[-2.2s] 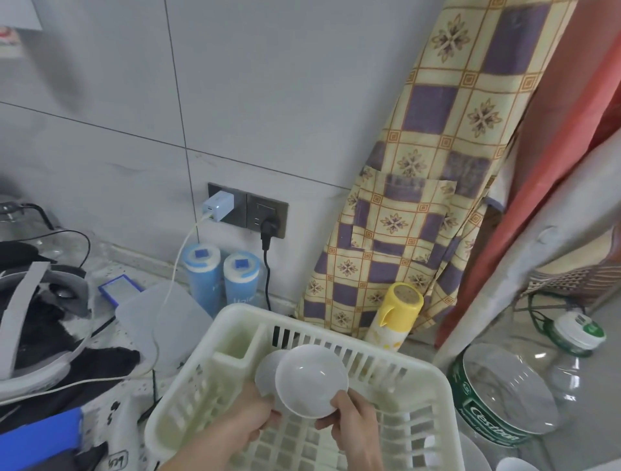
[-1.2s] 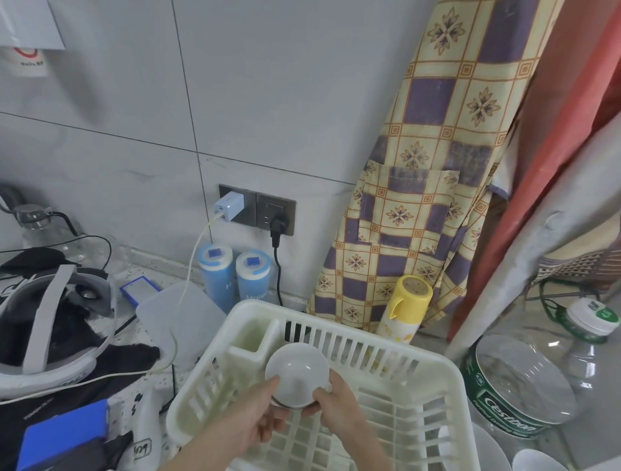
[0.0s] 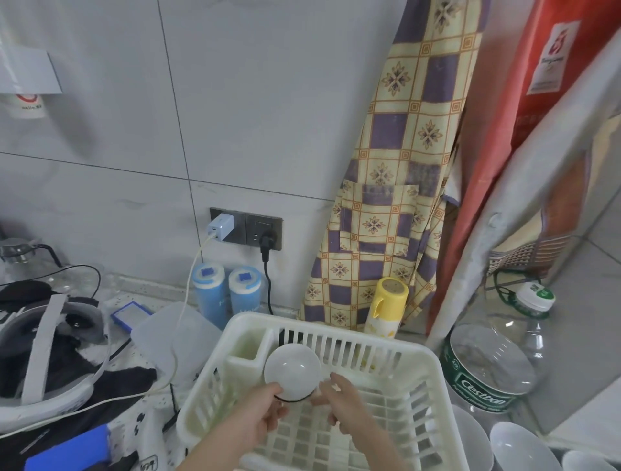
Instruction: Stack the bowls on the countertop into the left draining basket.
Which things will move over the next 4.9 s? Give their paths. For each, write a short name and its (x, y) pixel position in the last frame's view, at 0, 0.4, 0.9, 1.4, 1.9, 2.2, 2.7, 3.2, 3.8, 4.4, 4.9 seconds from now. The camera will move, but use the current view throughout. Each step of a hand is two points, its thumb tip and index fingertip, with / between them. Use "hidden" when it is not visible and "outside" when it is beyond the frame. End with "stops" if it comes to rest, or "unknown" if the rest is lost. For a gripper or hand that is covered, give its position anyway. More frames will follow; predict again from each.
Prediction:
white ceramic bowl: hidden outside outside outside outside outside outside (273, 422) (239, 346) (259, 331) (266, 338)
white ceramic bowl: hidden outside outside outside outside outside outside (425, 447) (306, 365) (296, 366) (297, 371)
left hand: (279, 397)/(280, 396) (296, 426)/(300, 423) outside outside outside outside outside (246, 461)/(257, 450) (218, 373)/(232, 369) (242, 355)/(254, 354) (246, 359)/(256, 356)
right hand: (321, 382)/(333, 371) (369, 434)/(366, 417) outside outside outside outside outside outside (329, 382)/(319, 376) (322, 374)/(309, 379) (318, 381)/(304, 364)

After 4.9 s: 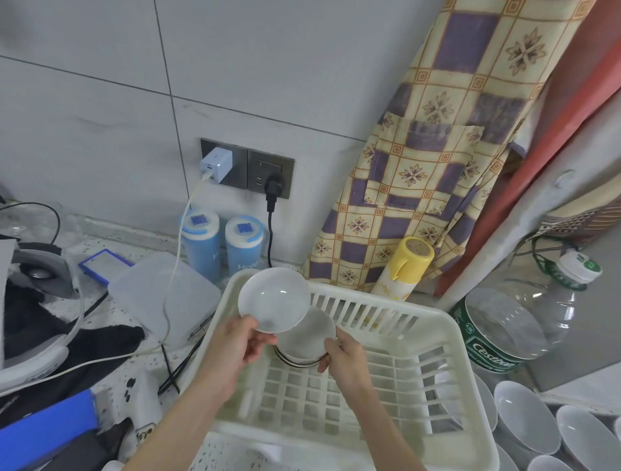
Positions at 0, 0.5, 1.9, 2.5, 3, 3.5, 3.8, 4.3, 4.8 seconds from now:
white ceramic bowl: (275, 300) (290, 310) (308, 328) (306, 328) (306, 328) (306, 328) (297, 322) stops
white ceramic bowl: (310, 335) (308, 350) (308, 350) hidden hidden hidden hidden hidden hidden
left hand: (253, 323)/(264, 320) (266, 330)/(277, 330) (288, 334)/(290, 312) (292, 340)/(277, 307) (300, 353)/(280, 306) (292, 346)/(280, 310) (272, 330)/(276, 324) outside outside
right hand: (331, 345)/(315, 327) (325, 338)/(331, 319) (335, 338)/(334, 321) (331, 337)/(328, 340) (332, 337)/(327, 347) (335, 344)/(327, 344) (362, 347)/(355, 343) (516, 468)/(500, 452) outside

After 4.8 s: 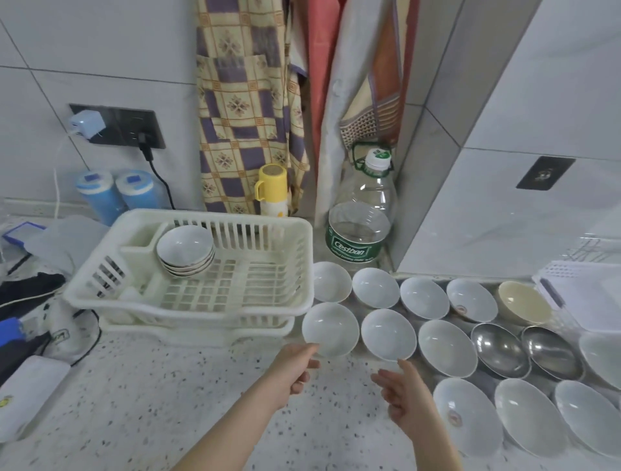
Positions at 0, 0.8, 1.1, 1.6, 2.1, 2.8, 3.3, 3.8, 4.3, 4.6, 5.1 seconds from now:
white ceramic bowl: (330, 329) (334, 337) (341, 357) (292, 303) (192, 284) (164, 234) (194, 224) (214, 227) (226, 239) (247, 239) (242, 251)
white ceramic bowl: (388, 335) (389, 338) (395, 338) (378, 299) (280, 265) (246, 256) (245, 259) (238, 263) (225, 264) stops
left hand: (317, 347)/(318, 351) (325, 363)/(325, 353) (322, 375)/(321, 354) (270, 328)/(257, 290) (174, 310)/(162, 288) (155, 255)/(146, 246) (184, 241)/(178, 231) (200, 240)/(196, 232) (208, 243)/(206, 234) (214, 247)/(206, 229) (218, 258)/(217, 235)
right hand: (395, 360)/(377, 375) (392, 364)/(391, 361) (398, 366)/(395, 359) (381, 333)/(379, 329) (292, 287)/(292, 273) (261, 266)/(266, 256) (264, 272)/(263, 258) (258, 265)/(257, 265) (251, 248)/(247, 234) (265, 250)/(266, 241) (264, 257)/(263, 250)

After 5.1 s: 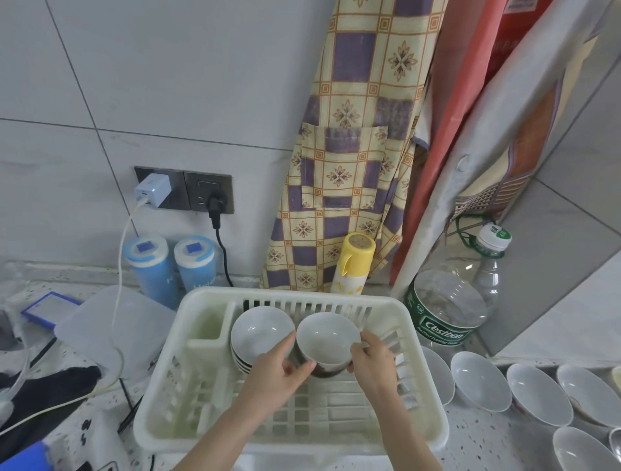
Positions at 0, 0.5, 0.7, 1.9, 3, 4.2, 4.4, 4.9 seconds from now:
white ceramic bowl: (438, 376) (438, 376) (438, 376) (438, 376) (438, 376) (437, 391) (466, 424) (514, 400)
white ceramic bowl: (481, 381) (481, 381) (481, 381) (481, 381) (481, 381) (502, 395) (533, 391) outside
left hand: (314, 359)/(303, 323) (315, 371)/(306, 340) (311, 363)/(305, 359) (315, 379)/(317, 373) (488, 449)/(488, 448) (431, 421)/(425, 406) (445, 441)/(444, 437) (480, 426)/(477, 420)
right hand: (356, 349)/(351, 337) (355, 357)/(349, 339) (355, 356)/(350, 335) (357, 358)/(347, 359) (521, 431)/(511, 432) (516, 430)/(505, 421) (549, 432)/(540, 425) outside

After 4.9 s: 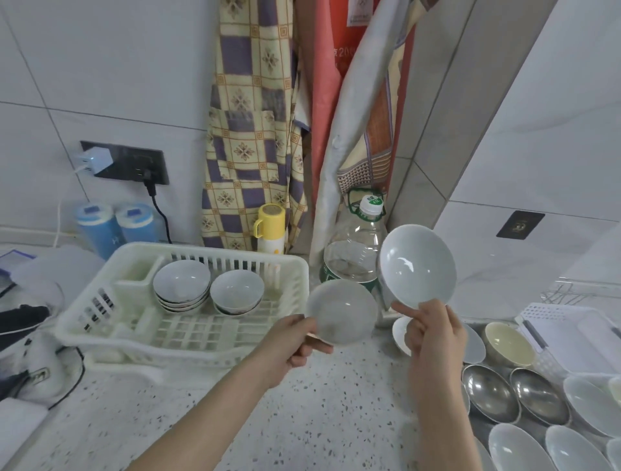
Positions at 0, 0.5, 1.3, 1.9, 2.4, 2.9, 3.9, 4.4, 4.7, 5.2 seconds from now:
white ceramic bowl: (342, 312) (187, 282) (187, 267) (211, 260) (222, 270) (228, 277) (238, 284) stops
white ceramic bowl: (417, 267) (283, 274) (245, 280) (245, 292) (242, 303) hidden hidden hidden hidden hidden
left hand: (316, 332)/(320, 330) (171, 309)/(181, 304) (171, 291)/(182, 287) (191, 282)/(202, 280) (201, 286)/(211, 285) (208, 287)/(215, 283) (213, 288)/(213, 274) (214, 290)/(215, 272) (206, 282)/(209, 271) (207, 275)/(214, 274)
right hand: (420, 308)/(427, 319) (295, 298)/(289, 290) (256, 291)/(261, 279) (257, 299)/(256, 284) (254, 292)/(259, 280) (245, 284)/(246, 279) (258, 292)/(264, 282) (253, 288)/(262, 280) (260, 281)/(269, 277) (303, 303)/(299, 289)

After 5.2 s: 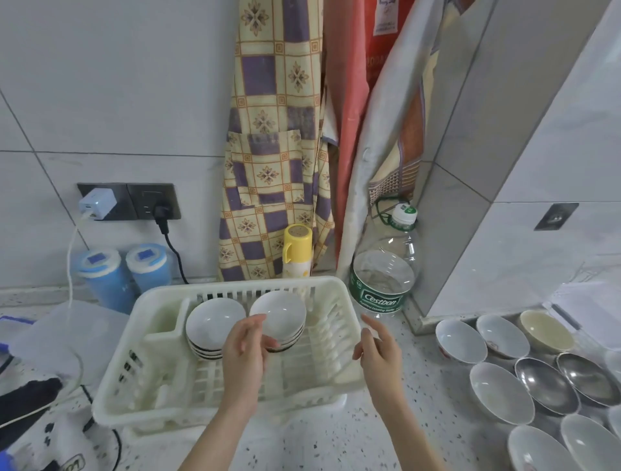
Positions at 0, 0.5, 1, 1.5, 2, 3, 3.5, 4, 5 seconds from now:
white bowl with red emblem: (541, 452) (541, 452) (559, 470) outside (516, 436) (210, 353) (160, 323) (161, 325) (180, 326)
white ceramic bowl: (592, 445) (592, 445) (592, 445) (601, 456) (575, 439) (308, 344) (250, 365) (251, 369) (250, 373)
left hand: (260, 318)/(268, 316) (457, 417)/(461, 419) outside/(520, 469) outside/(525, 470) (489, 459)/(483, 432) (199, 388)/(193, 363) (156, 355)/(143, 337) (160, 352)/(150, 338) (173, 349)/(164, 337)
right hand: (365, 331)/(357, 316) (514, 400)/(501, 392) outside outside outside (336, 365)/(332, 338) (280, 359)/(271, 366) (284, 365)/(277, 383) (274, 376)/(267, 375)

